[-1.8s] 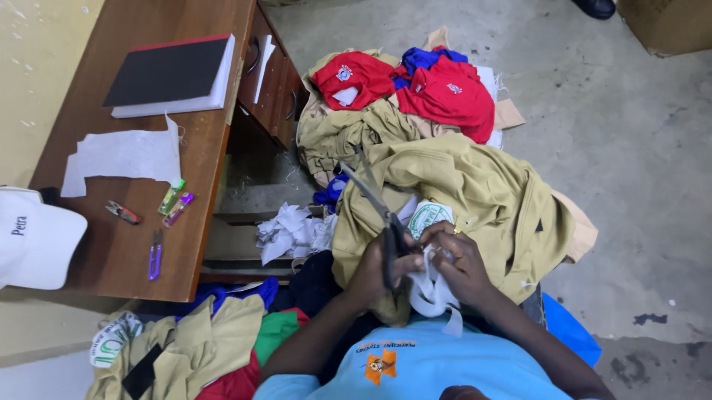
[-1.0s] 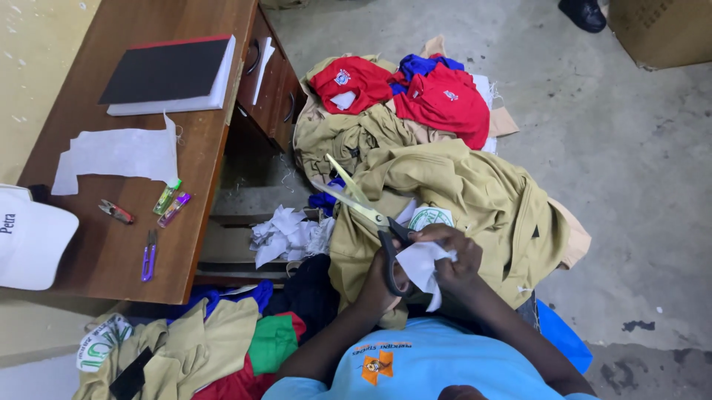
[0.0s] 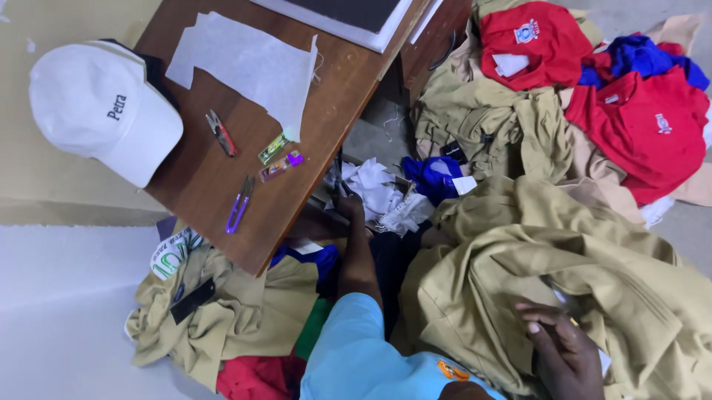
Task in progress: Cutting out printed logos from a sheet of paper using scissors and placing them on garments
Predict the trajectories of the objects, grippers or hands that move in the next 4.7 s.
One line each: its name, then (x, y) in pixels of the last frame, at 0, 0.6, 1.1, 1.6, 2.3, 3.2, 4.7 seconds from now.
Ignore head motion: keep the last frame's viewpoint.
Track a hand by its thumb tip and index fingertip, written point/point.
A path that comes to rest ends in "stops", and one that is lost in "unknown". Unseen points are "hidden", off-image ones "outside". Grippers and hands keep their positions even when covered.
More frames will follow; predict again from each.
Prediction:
large black-handled scissors: (338, 178) (378, 171) (566, 230) (646, 340) (628, 370) (668, 346) (528, 308)
khaki shirt: (540, 283) (573, 317) (583, 335) outside (649, 394) (578, 381) (603, 398)
left hand: (341, 176)/(336, 186) (399, 176)/(391, 182) (543, 260)/(542, 240) outside/(645, 390) outside (620, 372)/(615, 354) (552, 371)/(542, 348)
right hand: (533, 326)/(522, 317) (552, 353)/(567, 347) (532, 386)/(563, 354) outside outside outside outside

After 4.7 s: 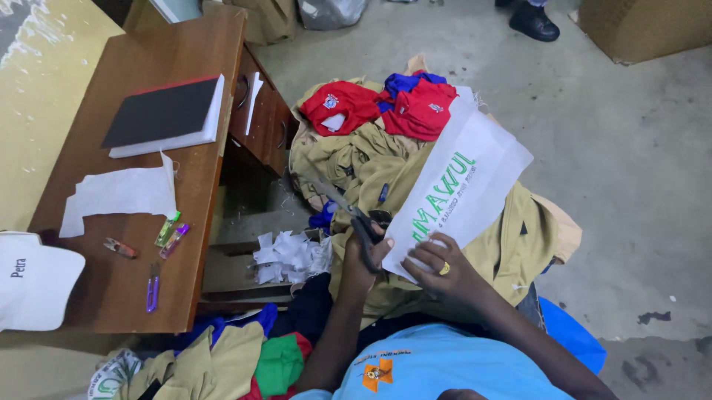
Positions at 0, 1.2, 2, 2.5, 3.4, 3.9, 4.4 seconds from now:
large black-handled scissors: (355, 213) (359, 217) (382, 247) (387, 203) (402, 301) (414, 273) (415, 265)
khaki shirt: (445, 244) (453, 244) (457, 249) (458, 235) (414, 237) (413, 228) (407, 230)
white backing sheet with green logo: (458, 187) (443, 189) (444, 195) (478, 179) (482, 181) (482, 190) (476, 201)
left hand: (392, 240)/(382, 233) (384, 244)/(382, 246) (421, 267)/(418, 255) (403, 228)/(405, 216) (393, 339)/(394, 332) (412, 309)/(409, 318) (420, 294)/(416, 291)
right hand: (414, 284)/(405, 266) (405, 285)/(418, 236) (422, 253)/(423, 246) (433, 244)/(432, 251) (466, 202)/(458, 188) (457, 225)/(449, 207) (448, 247)/(440, 234)

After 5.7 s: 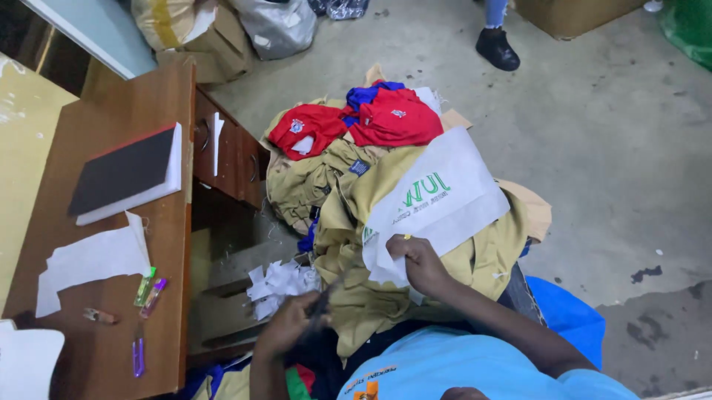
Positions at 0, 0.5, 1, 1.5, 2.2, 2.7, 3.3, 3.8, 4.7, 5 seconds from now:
large black-handled scissors: (327, 293) (392, 252) (356, 317) (360, 314) (379, 296) (377, 298) (386, 271) (401, 263) (406, 271) (407, 270)
khaki shirt: (417, 233) (398, 231) (401, 229) (394, 227) (397, 225) (393, 230) (400, 233) (403, 226) (412, 232) (410, 230)
white backing sheet with green logo: (436, 202) (453, 207) (458, 208) (449, 214) (444, 220) (443, 218) (435, 228) (452, 228) (453, 239) (452, 241)
left hand: (332, 318)/(322, 315) (409, 279)/(408, 262) (357, 345)/(355, 343) (349, 362)/(342, 361) (354, 342)/(355, 334) (358, 333)/(363, 330) (390, 316)/(394, 318) (390, 300)/(379, 295) (398, 316)/(392, 314) (401, 308)/(402, 308)
right hand: (413, 266)/(389, 265) (420, 247)/(415, 267) (412, 258)/(409, 266) (402, 266)/(419, 279) (393, 293)/(394, 293) (390, 303)/(389, 302) (391, 308)/(400, 310) (427, 284)/(430, 264) (446, 257)/(447, 260) (438, 264)/(439, 268)

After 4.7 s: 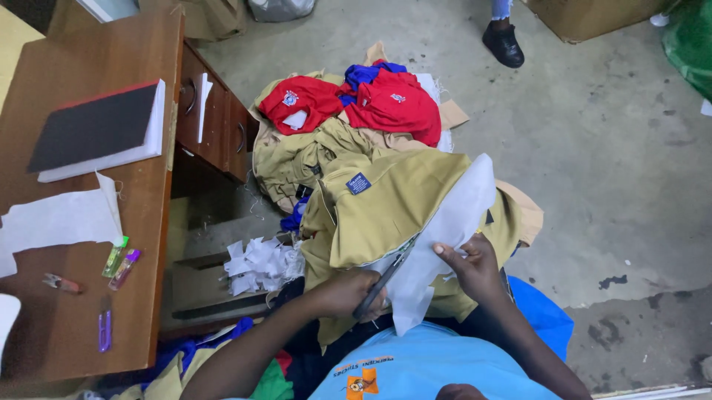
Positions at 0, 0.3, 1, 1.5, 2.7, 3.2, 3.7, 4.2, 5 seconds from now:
large black-handled scissors: (396, 261) (398, 262) (405, 239) (359, 169) (229, 193) (295, 261) (274, 250) (312, 233) (390, 263)
khaki shirt: (406, 222) (405, 220) (405, 227) (410, 242) (431, 241) (415, 262) (409, 251) (417, 241) (391, 235)
white backing sheet with green logo: (447, 233) (447, 236) (439, 220) (427, 196) (344, 151) (370, 182) (359, 199) (379, 187) (421, 179)
left hand: (383, 306)/(377, 303) (389, 300)/(389, 299) (406, 278)/(404, 282) (377, 208)/(377, 206) (293, 171)/(277, 154) (344, 252)/(330, 244) (331, 244)/(313, 239) (350, 267)/(343, 255) (396, 303)/(396, 295)
right hand: (438, 251)/(438, 254) (429, 258)/(430, 262) (421, 263)/(433, 273) (463, 265)/(462, 247) (385, 203)/(383, 221) (430, 159)/(454, 141) (383, 229)/(382, 204) (366, 231)/(384, 246) (432, 213)/(427, 213)

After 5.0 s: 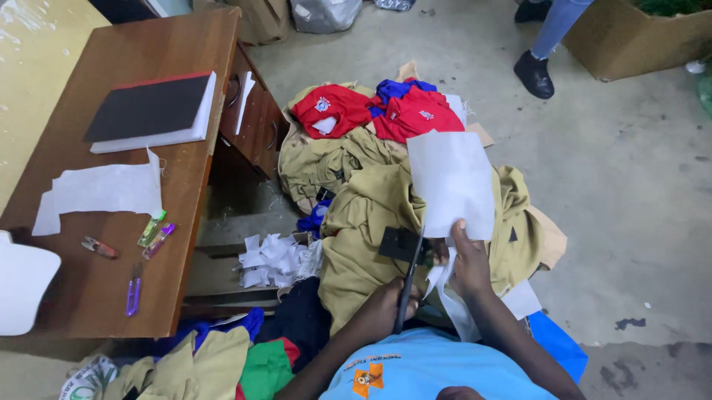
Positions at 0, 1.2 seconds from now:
large black-handled scissors: (413, 267) (385, 262)
white backing sheet with green logo: (453, 189) (461, 231)
left hand: (415, 306)/(415, 298) (351, 273)/(347, 272)
right hand: (461, 222)/(454, 222) (479, 230)/(456, 226)

